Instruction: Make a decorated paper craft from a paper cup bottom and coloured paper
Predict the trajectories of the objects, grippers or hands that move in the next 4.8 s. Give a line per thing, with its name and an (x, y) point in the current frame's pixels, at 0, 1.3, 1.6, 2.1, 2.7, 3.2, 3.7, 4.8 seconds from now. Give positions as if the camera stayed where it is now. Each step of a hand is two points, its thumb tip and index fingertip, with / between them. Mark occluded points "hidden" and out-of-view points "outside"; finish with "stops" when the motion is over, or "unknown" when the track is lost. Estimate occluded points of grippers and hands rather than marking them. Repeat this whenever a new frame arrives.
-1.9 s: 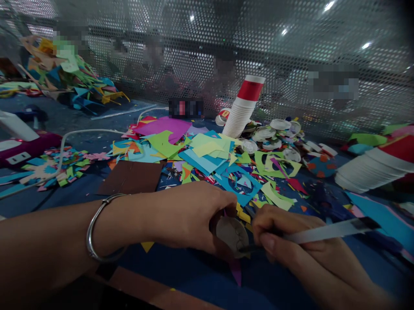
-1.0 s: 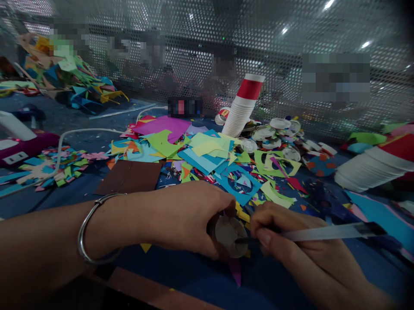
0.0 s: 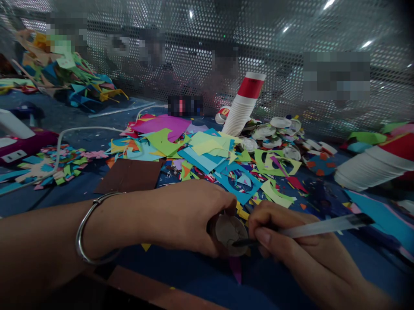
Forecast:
clear pen with black ends: (305, 230) (311, 233) (314, 240) (312, 241) (300, 230) (298, 229) (297, 235) (292, 228)
left hand: (234, 257)/(231, 231) (236, 261)/(235, 235) (233, 261)/(235, 232) (233, 259)/(233, 229) (240, 260)/(229, 232) (242, 260)/(229, 232) (238, 261)/(232, 231) (229, 261)/(228, 226)
right hand: (256, 225)/(256, 248) (254, 223)/(252, 242) (256, 229)/(255, 248) (255, 233)/(257, 254) (250, 221)/(245, 238) (249, 222)/(245, 239) (247, 229)/(245, 246) (244, 216)/(241, 230)

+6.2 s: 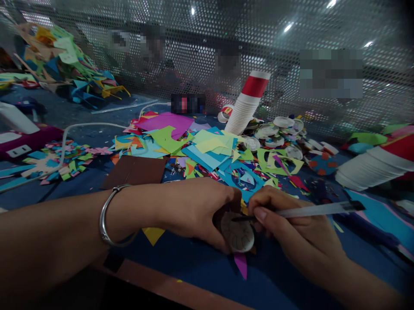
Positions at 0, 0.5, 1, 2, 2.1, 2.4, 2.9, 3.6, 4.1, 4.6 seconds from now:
clear pen with black ends: (300, 212) (301, 217) (308, 222) (299, 220) (300, 220) (303, 215) (317, 223) (322, 237) (321, 237) (314, 232)
left hand: (240, 256)/(236, 222) (238, 261)/(231, 225) (230, 262)/(234, 223) (235, 263)/(237, 224) (234, 262)/(237, 224) (233, 263)/(235, 225) (232, 264)/(236, 226) (237, 267)/(236, 223) (236, 265)/(236, 224) (235, 263)/(234, 224)
right hand: (258, 206)/(254, 221) (256, 206)/(253, 217) (259, 209)/(254, 220) (251, 209)/(248, 219) (252, 209)/(249, 219) (257, 208)/(253, 221) (264, 208)/(259, 218) (264, 217)/(257, 224) (262, 219)/(257, 227) (259, 221)/(256, 234)

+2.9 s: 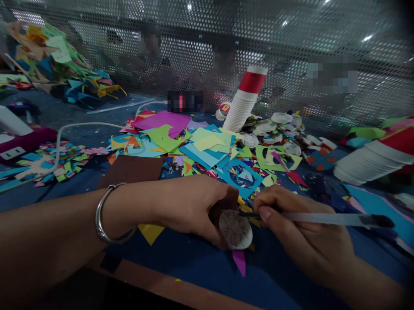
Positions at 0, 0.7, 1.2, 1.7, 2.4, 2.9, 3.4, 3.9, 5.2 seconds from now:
clear pen with black ends: (314, 218) (320, 232) (318, 232) (311, 228) (317, 223) (320, 225) (316, 225) (320, 226) (312, 234)
left hand: (230, 262)/(235, 223) (235, 265)/(234, 221) (234, 262)/(234, 221) (233, 261)/(232, 222) (233, 266)/(236, 224) (232, 265)/(235, 223) (235, 264)/(234, 222) (235, 267)/(236, 224) (238, 254)/(233, 221)
right hand: (262, 204)/(257, 215) (262, 213)/(255, 221) (260, 215)/(255, 224) (257, 218)/(254, 230) (261, 211)/(257, 221) (267, 212)/(263, 227) (260, 214)/(257, 226) (260, 215)/(260, 230) (256, 221)/(251, 233)

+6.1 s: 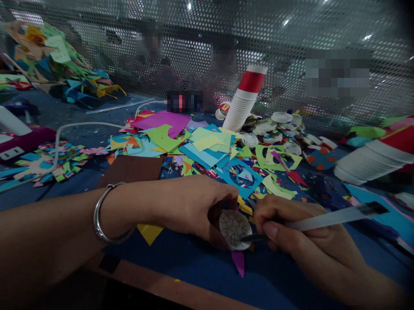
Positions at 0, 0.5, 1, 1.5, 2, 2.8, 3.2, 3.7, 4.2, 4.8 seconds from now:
clear pen with black ends: (314, 223) (315, 212) (314, 213) (305, 217) (300, 229) (300, 233) (315, 245) (286, 196) (273, 202) (298, 206)
left hand: (230, 261)/(234, 221) (230, 261)/(236, 222) (233, 265)/(235, 223) (234, 256)/(233, 223) (241, 258)/(233, 222) (238, 255)/(232, 221) (231, 256)/(231, 219) (225, 253)/(230, 223) (229, 255)/(242, 224) (225, 265)/(237, 223)
right hand: (261, 219)/(263, 237) (268, 210)/(269, 229) (264, 206)/(259, 219) (256, 206)/(253, 218) (251, 218)/(245, 228) (249, 219)/(242, 224) (257, 217)/(255, 229) (251, 215)/(259, 236) (238, 203)/(237, 216) (258, 210)/(264, 228)

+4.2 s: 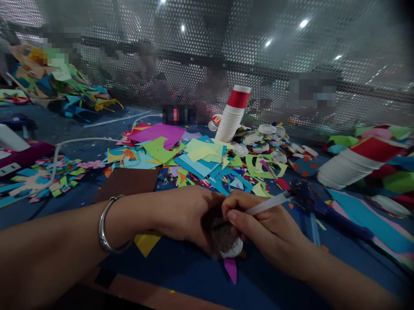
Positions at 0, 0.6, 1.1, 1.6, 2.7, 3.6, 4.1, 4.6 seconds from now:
paper cup bottom turtle with drawn shell pattern: (226, 239) (227, 238) (226, 237) hidden (231, 211) (231, 188) (234, 187) (232, 172)
clear pen with black ends: (257, 208) (278, 212) (261, 213) (274, 210) (318, 211) (284, 197) (289, 196) (287, 195)
left hand: (220, 261)/(233, 231) (217, 271)/(228, 231) (220, 264)/(232, 230) unknown
right hand: (228, 211)/(227, 224) (245, 217)/(250, 234) (236, 223)/(238, 241) (240, 209)/(235, 223) (270, 190)/(258, 194) (246, 184)/(250, 180) (250, 181)/(253, 179) (249, 182)/(251, 179)

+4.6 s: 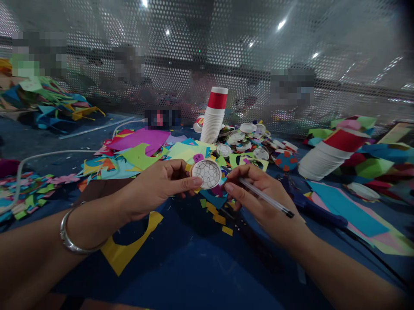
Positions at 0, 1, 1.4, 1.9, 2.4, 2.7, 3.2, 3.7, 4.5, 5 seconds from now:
paper cup bottom turtle with drawn shell pattern: (206, 175) (209, 181) (211, 185) (218, 177) (222, 174) (222, 175) (214, 179) (212, 169) (219, 166) (219, 169)
clear pen with black ends: (260, 194) (261, 192) (261, 197) (266, 191) (273, 192) (272, 191) (266, 197) (264, 200) (269, 196) (264, 193)
left hand: (206, 180)/(196, 182) (207, 186)/(196, 186) (209, 189)/(201, 190) (202, 196)/(206, 179) (189, 170)/(192, 169) (181, 159)/(185, 154) (209, 184)/(205, 187) (206, 177)/(202, 179) (186, 162)/(190, 159) (191, 159)/(189, 163)
right hand: (224, 183)/(228, 180) (227, 180)/(235, 175) (226, 182)/(230, 180) (232, 179)/(239, 174) (238, 175)/(242, 171) (236, 175)/(242, 173) (228, 179)/(235, 177) (224, 185)/(233, 180) (230, 179)/(239, 176) (232, 180)/(236, 178)

